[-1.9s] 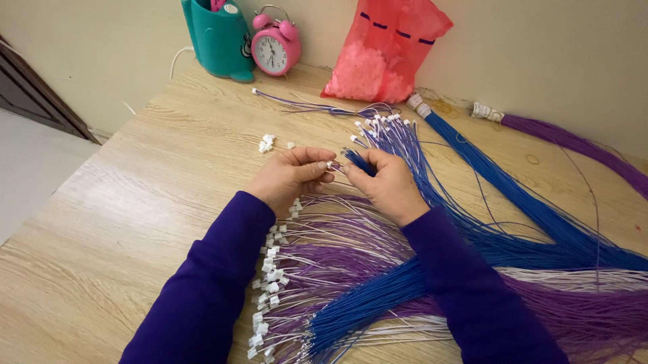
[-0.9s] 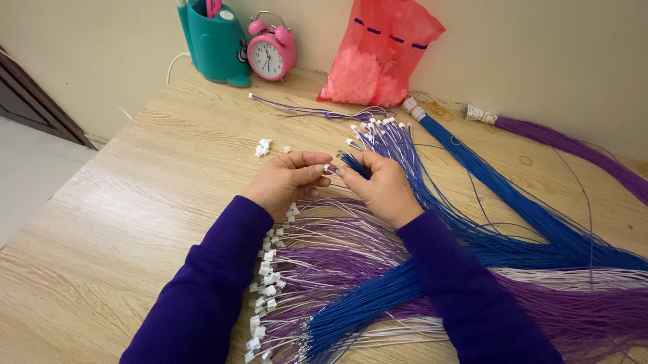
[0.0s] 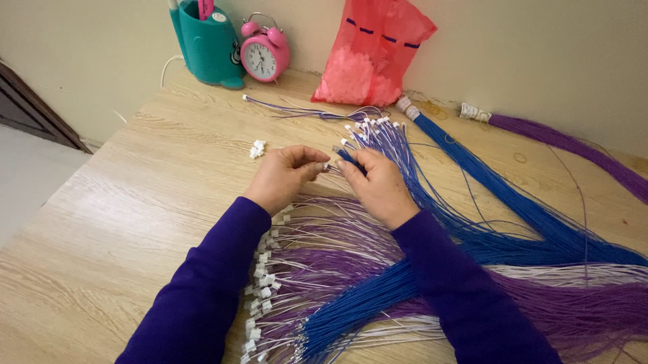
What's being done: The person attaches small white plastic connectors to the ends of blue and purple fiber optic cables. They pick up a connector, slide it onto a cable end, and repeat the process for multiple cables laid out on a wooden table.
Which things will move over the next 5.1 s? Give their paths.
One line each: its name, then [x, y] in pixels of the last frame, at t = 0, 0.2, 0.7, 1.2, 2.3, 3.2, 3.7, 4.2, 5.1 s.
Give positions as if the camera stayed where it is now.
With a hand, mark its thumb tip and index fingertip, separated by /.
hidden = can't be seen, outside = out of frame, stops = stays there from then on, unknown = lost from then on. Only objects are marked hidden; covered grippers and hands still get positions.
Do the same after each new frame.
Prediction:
white connector with purple and white cables: [326, 166] [323, 161] [332, 149] [331, 153] [335, 149] hidden hidden hidden hidden
right hand: [342, 163]/[342, 163] [341, 160]/[334, 157] [339, 165]/[333, 167] [338, 166]/[335, 179] [335, 173]/[337, 169] [338, 171]/[338, 170] [338, 171]/[339, 172] [338, 173]/[340, 172] [339, 176]/[340, 174]

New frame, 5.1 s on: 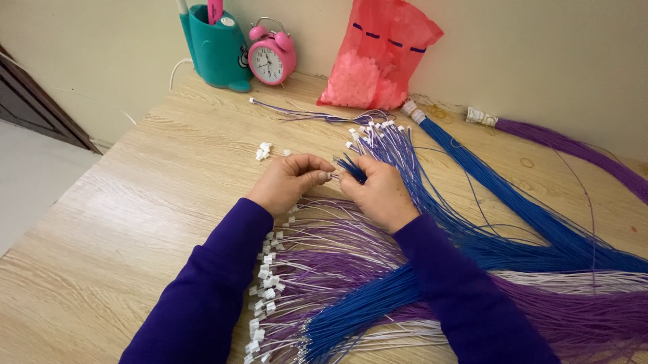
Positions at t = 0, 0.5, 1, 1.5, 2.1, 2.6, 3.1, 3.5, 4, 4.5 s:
white connector with purple and white cables: hidden hidden hidden [299, 195] [315, 179] [324, 172] [323, 174] [328, 179] [324, 177] [323, 179]
left hand: [327, 176]/[331, 168] [327, 176]/[331, 168] [329, 172]/[332, 165] [305, 182]/[307, 177] [311, 181]/[315, 174] [322, 167]/[326, 169] [322, 176]/[324, 163] [327, 177]/[327, 171] stops
right hand: [344, 179]/[345, 177] [339, 180]/[340, 181] [345, 166]/[343, 165] [341, 176]/[340, 185] [344, 180]/[343, 184] [337, 181]/[338, 179] stops

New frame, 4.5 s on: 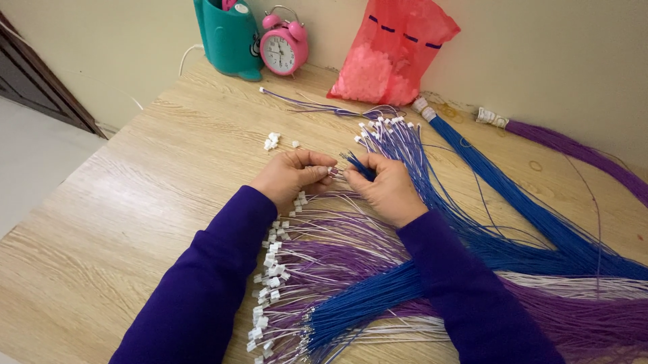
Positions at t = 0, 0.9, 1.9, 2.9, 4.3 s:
small bunch of blue cables: [359, 166] [355, 169] [345, 165] [357, 160] [356, 166]
left hand: [329, 171]/[332, 162] [333, 175]/[337, 167] [338, 166]/[338, 161] [318, 163]/[327, 154] [328, 170]/[329, 154]

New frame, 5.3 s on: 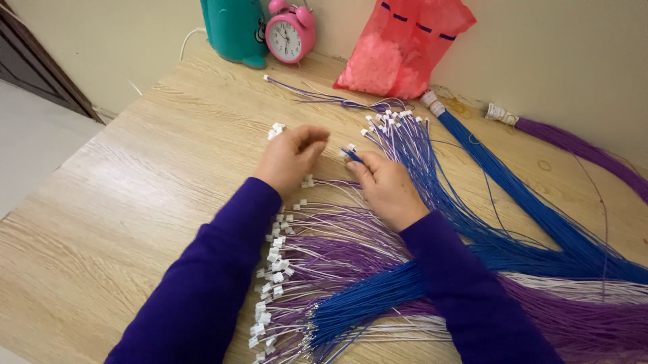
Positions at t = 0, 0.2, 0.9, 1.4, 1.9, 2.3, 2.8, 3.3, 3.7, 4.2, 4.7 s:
small bunch of blue cables: [352, 156] [356, 152] [358, 152] [356, 156] [365, 157] [370, 157] [372, 158] [370, 158] [368, 158] [363, 158] [356, 156]
white connector with purple and white cables: [308, 182] [310, 177] [319, 160] [323, 156] [328, 155] [350, 154] [351, 153] [349, 152] [350, 152] [349, 153] [337, 148]
left hand: [325, 145]/[331, 133] [327, 179]/[324, 162] [329, 170]/[335, 163] [337, 159]/[336, 154] [340, 160]/[341, 151] [334, 149]/[342, 146] [332, 145]/[337, 148] [335, 148]/[337, 156] [338, 149]/[336, 159] [344, 153]/[338, 161] [333, 136]/[332, 144]

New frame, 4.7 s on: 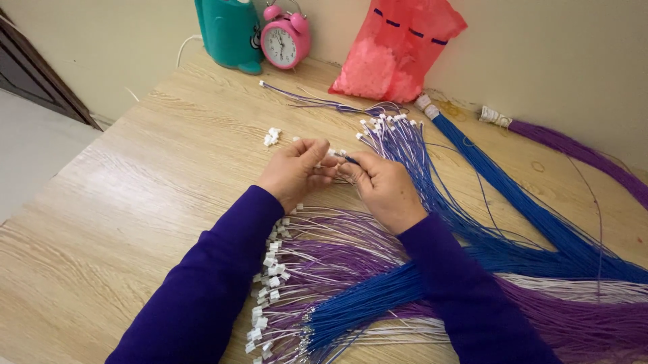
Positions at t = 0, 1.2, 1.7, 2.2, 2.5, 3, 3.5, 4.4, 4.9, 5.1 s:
small bunch of blue cables: [350, 160] [359, 155] [356, 156] [365, 158] [369, 155] [366, 157] stops
left hand: [328, 140]/[328, 148] [339, 158]/[339, 156] [337, 155]/[338, 157] [334, 157]/[338, 142] [331, 160]/[337, 145] [331, 157]/[337, 147] [331, 159]/[336, 149] [334, 161]/[339, 152] stops
right hand: [342, 162]/[339, 164] [354, 156]/[351, 163] [353, 159]/[350, 167] [351, 162]/[352, 164] [354, 159]/[356, 159] [351, 161]/[351, 161] [348, 161]/[348, 164] [352, 166]/[351, 167] stops

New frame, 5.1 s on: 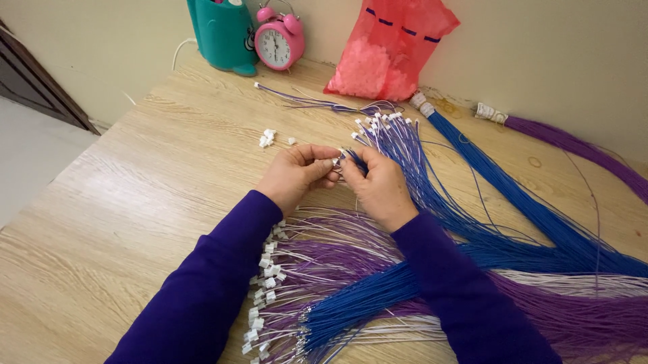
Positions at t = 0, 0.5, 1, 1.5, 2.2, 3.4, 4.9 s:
small bunch of blue cables: [356, 160] [342, 159] [343, 160] [347, 159] [350, 161] [353, 165] [355, 153]
white connector with purple and white cables: [335, 162] [332, 155] [339, 154] [339, 153] [338, 153] [339, 153] [337, 148]
left hand: [332, 163]/[337, 154] [328, 155]/[326, 142] [334, 155]/[333, 153] [317, 150]/[323, 144] [323, 158]/[327, 151] [330, 163]/[329, 153] [330, 172]/[328, 164]

